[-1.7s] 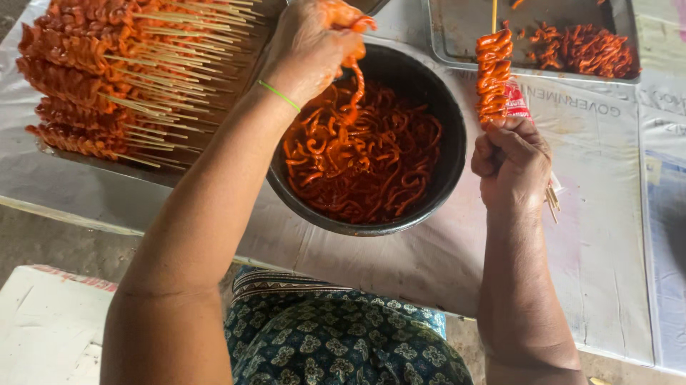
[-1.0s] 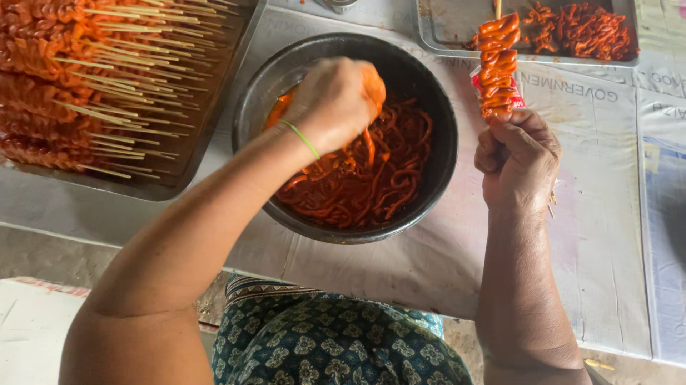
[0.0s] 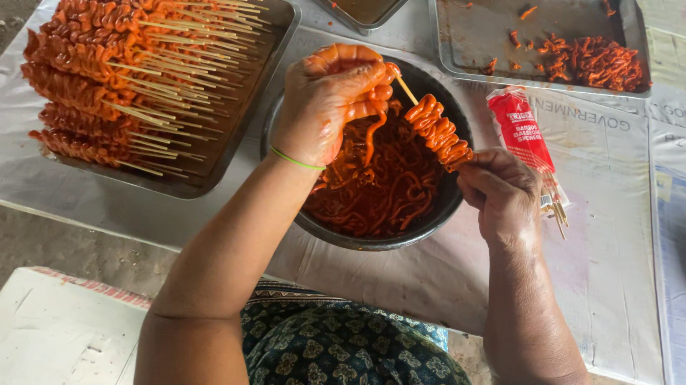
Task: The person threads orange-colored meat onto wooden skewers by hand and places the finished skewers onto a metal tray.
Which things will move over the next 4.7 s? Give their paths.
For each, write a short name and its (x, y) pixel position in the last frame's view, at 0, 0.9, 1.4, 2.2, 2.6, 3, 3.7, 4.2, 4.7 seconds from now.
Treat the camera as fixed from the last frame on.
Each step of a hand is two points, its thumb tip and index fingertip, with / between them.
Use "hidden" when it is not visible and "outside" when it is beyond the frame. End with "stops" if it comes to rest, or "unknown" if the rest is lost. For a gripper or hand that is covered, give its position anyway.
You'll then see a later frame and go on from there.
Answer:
long strip of orange meat: (378, 109) (391, 117) (380, 113) (376, 113) (377, 111) (378, 122) (357, 118) (353, 113) (368, 118)
left hand: (375, 62)/(379, 60) (392, 87)/(392, 80) (371, 76)/(373, 62) (365, 76)/(369, 70) (371, 74)/(378, 69) (385, 87)/(394, 83) (363, 88)/(368, 83) (357, 85)/(362, 79) (374, 94)/(381, 89)

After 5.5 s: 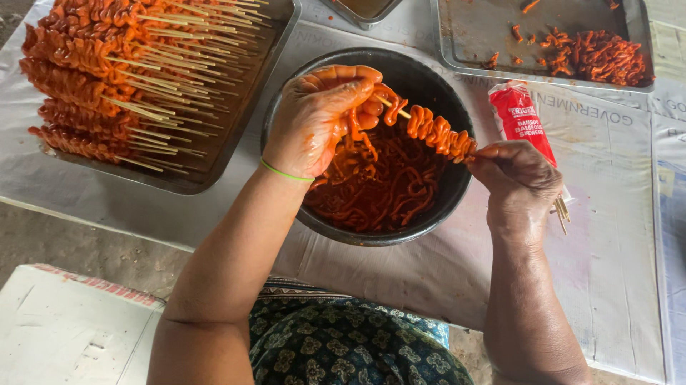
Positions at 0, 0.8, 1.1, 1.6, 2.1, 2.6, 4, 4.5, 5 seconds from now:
wooden skewer with folded orange meat: (441, 133) (440, 131) (438, 131) (438, 123) (438, 131) (435, 129) (423, 130) (433, 113) (428, 125)
long strip of orange meat: (362, 115) (367, 107) (374, 111) (383, 111) (370, 108) (375, 105) (383, 109) (395, 97) (380, 98)
left hand: (362, 81)/(373, 78) (365, 84)/(370, 73) (372, 90)/(377, 81) (381, 99)/(390, 92) (362, 84)/(371, 80) (367, 87)/(373, 76) (395, 110)/(399, 104) (378, 104)/(390, 96) (361, 81)/(371, 73)
right hand: (476, 160)/(484, 154) (476, 163)/(484, 155) (472, 163)/(479, 156) (476, 159)/(476, 152) (473, 157)/(482, 151) (469, 159)/(476, 152) (458, 157)/(467, 157) (465, 155)/(463, 151) (468, 159)/(470, 151)

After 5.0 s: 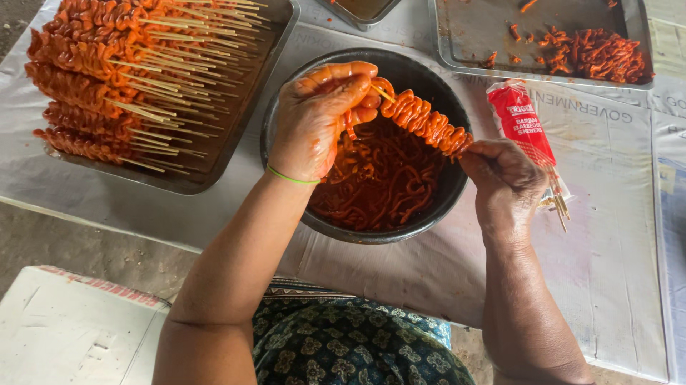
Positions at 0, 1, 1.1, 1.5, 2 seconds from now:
left hand: (360, 79)/(369, 71) (385, 115)/(382, 74) (387, 108)/(384, 79) (365, 84)/(364, 76) (363, 77)/(369, 68)

